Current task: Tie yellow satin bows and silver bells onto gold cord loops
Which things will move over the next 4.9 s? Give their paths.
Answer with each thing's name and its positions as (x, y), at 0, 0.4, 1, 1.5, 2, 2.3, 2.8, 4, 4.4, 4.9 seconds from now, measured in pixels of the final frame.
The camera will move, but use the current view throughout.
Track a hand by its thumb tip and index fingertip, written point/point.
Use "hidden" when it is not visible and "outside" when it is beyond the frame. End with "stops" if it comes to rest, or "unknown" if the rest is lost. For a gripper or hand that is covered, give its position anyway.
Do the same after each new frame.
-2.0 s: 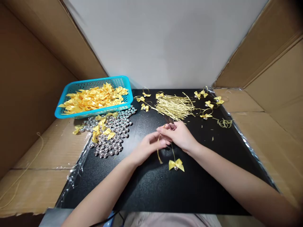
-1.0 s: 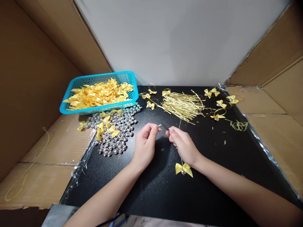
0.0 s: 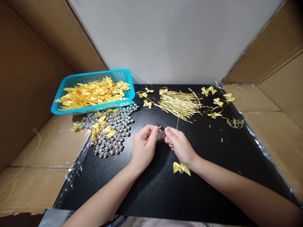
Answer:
pink-handled thread snips: (162, 129) (164, 128) (165, 127) (164, 128) (164, 129) (177, 121) (183, 102) (192, 105) stops
gold cord piece: (160, 127) (159, 127) (158, 126) (158, 127) (158, 127) (160, 127) (158, 150) hidden hidden (181, 155)
left hand: (160, 127)/(162, 134) (159, 126)/(161, 134) (158, 125)/(161, 131) (159, 126)/(162, 132) (159, 126)/(162, 132) (158, 126)/(162, 132) (154, 121)/(153, 130) (181, 150)/(194, 144) (184, 153)/(177, 160) (182, 153)/(178, 161)
right hand: (165, 127)/(165, 140) (171, 115)/(169, 123) (166, 130)/(165, 129) (165, 131)/(163, 131) (165, 131)/(163, 131) (171, 118)/(168, 120) (180, 102)/(180, 103) (179, 156)/(181, 162) (178, 162)/(181, 166) (185, 157)/(185, 161)

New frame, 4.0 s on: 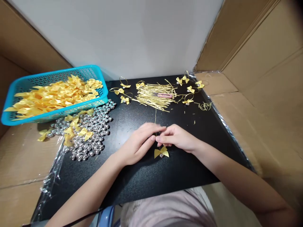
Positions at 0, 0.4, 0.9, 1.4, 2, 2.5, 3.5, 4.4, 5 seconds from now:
gold cord piece: hidden hidden (157, 142) (157, 142) (158, 141) (156, 141) (147, 142) (149, 144) (145, 139)
left hand: (155, 138)/(165, 130) (158, 140)/(154, 148) (157, 140)/(154, 148) (157, 140)/(154, 148) (156, 140)/(153, 148) (154, 139)/(152, 147) (161, 142)/(156, 149) (161, 145)/(155, 151) (156, 136)/(154, 143)
right hand: (152, 143)/(157, 148) (152, 149)/(158, 152) (159, 143)/(160, 147) (160, 143)/(158, 144) (161, 140)/(162, 144) (162, 139)/(159, 139) (161, 144)/(162, 146) (165, 137)/(172, 144) (172, 120)/(168, 120)

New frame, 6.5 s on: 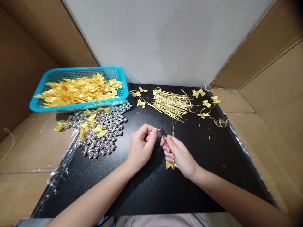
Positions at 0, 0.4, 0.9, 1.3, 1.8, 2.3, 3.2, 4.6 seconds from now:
pink-handled thread snips: (164, 136) (162, 135) (166, 129) (176, 101) (181, 104) stops
gold cord piece: (159, 129) (158, 129) (158, 129) (160, 130) hidden hidden (170, 144) (171, 140)
left hand: (157, 130)/(156, 137) (157, 129)/(156, 137) (156, 129)/(155, 137) (160, 129)/(159, 135) (166, 139)/(166, 140) (166, 147)/(170, 130) (166, 144)/(164, 149) (168, 146)/(166, 147)
right hand: (165, 134)/(162, 146) (163, 134)/(161, 144) (168, 126)/(165, 133) (175, 102)/(176, 102) (165, 140)/(166, 140) (172, 143)/(167, 144) (177, 146)/(177, 148) (174, 142)/(177, 139)

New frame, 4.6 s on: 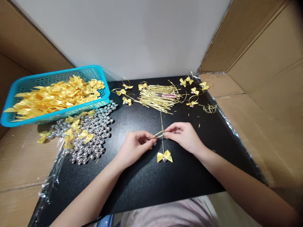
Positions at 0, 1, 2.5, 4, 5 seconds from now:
gold cord piece: (160, 134) (158, 132) (167, 144) (157, 144) (161, 144)
right hand: (161, 136)/(165, 133) (162, 134)/(166, 132) (159, 137)/(160, 137) (158, 142)/(158, 134) (164, 135)/(158, 130)

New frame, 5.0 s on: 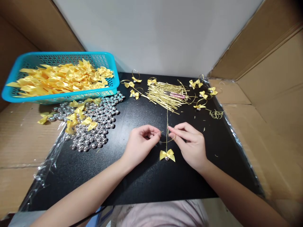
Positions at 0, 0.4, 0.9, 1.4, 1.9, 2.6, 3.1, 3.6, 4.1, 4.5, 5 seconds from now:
gold cord piece: (166, 142) (167, 143) (168, 143) (169, 146) (169, 147) (170, 148) (176, 164) (181, 159) (182, 154) (184, 141) (179, 146)
yellow satin bow with silver bell and thread: (167, 155) (167, 155) (167, 155) (167, 155) (167, 155) (167, 155) (167, 155) (168, 158) (171, 155) (173, 143) (170, 139)
left hand: (162, 134)/(161, 136) (164, 136)/(163, 138) (165, 137)/(164, 139) (168, 139)/(167, 140) (166, 140)/(164, 141) (168, 149)/(167, 150) (164, 153)/(157, 160) (167, 158)/(161, 162) (174, 151)/(171, 154) (175, 142)/(172, 146) (171, 140)/(170, 143)
right hand: (171, 133)/(166, 127) (166, 137)/(167, 133) (166, 136)/(171, 132) (166, 135)/(170, 133) (167, 136)/(170, 135) (172, 145)/(170, 148) (174, 156)/(173, 161) (172, 156)/(171, 160) (172, 149)/(171, 152) (174, 137)/(174, 139) (176, 139)/(174, 142)

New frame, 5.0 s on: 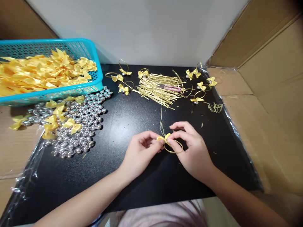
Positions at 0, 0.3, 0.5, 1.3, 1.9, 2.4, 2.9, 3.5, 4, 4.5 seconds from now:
gold cord piece: (174, 147) (172, 148) (172, 147) (171, 146) (166, 145) (168, 153) (169, 142) (167, 140) (166, 138) (164, 144)
yellow satin bow with silver bell and thread: (164, 139) (164, 136) (164, 137) (164, 135) (162, 138) (164, 146) (161, 140) (161, 141) (160, 138) (160, 141)
left hand: (165, 141)/(164, 143) (165, 140)/(165, 141) (164, 141)/(166, 142) (166, 143)/(167, 142) (164, 142)/(164, 144) (167, 147)/(161, 150) (159, 144)/(160, 147) (162, 146)/(160, 149) (158, 141)/(158, 144) (160, 145)/(161, 148)
right hand: (170, 139)/(168, 142) (169, 139)/(168, 141) (170, 138)/(168, 141) (170, 137)/(169, 140) (171, 138)/(168, 139) (179, 128)/(176, 131) (167, 156)/(160, 145) (163, 141)/(162, 147) (162, 142)/(164, 145) (160, 140)/(161, 139)

